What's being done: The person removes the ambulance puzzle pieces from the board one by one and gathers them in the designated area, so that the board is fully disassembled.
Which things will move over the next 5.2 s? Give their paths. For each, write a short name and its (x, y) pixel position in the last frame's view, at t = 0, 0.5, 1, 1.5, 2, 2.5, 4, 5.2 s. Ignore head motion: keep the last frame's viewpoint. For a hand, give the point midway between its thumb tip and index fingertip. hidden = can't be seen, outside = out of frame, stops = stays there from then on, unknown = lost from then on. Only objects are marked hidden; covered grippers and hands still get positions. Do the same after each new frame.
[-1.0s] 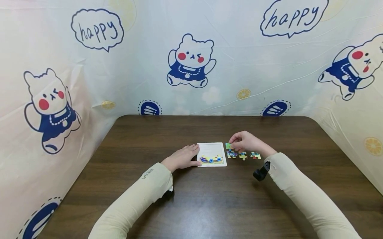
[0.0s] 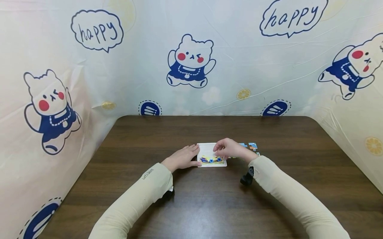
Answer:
yellow puzzle piece with blue stripe: (204, 161) (204, 161) (204, 161) (204, 160) (204, 160) (205, 159) (220, 156) (233, 160)
right hand: (209, 154) (203, 157) (202, 159) (202, 160) (201, 158) (202, 158) (218, 154) (231, 157)

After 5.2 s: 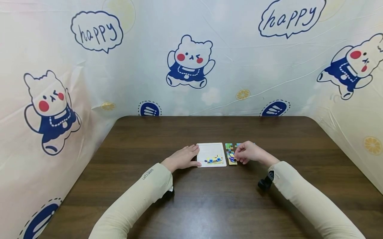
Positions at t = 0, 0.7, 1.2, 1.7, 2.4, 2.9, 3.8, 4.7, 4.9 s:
right hand: (231, 157) (231, 160) (231, 161) (230, 161) (227, 158) (222, 155) (210, 157) (208, 160) (208, 160)

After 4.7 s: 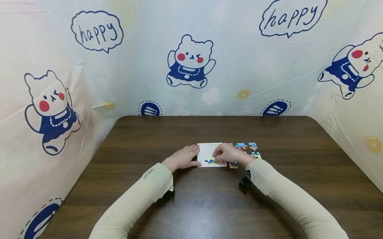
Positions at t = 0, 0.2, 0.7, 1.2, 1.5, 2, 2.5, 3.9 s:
yellow edge puzzle piece with blue wheel: (211, 161) (211, 161) (211, 160) (211, 160) (212, 160) (213, 158) (217, 157) (237, 158)
right hand: (209, 160) (208, 160) (209, 159) (209, 158) (210, 158) (211, 156) (216, 155) (235, 155)

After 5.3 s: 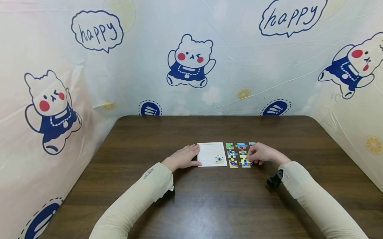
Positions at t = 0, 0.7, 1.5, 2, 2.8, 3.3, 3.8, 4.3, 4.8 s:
right hand: (243, 160) (243, 160) (235, 154) (226, 153) (215, 156) stops

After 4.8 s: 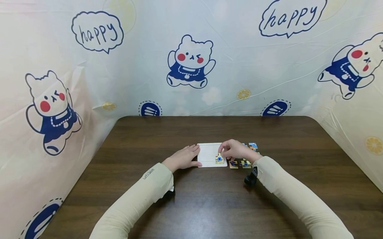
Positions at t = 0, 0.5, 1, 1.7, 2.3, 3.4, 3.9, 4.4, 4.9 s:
yellow corner puzzle piece with blue wheel: (220, 159) (222, 157) (227, 155) (236, 154) (245, 155) (258, 161) (260, 164) stops
right hand: (215, 155) (218, 153) (223, 150) (232, 150) (241, 150) (254, 156) (256, 159) stops

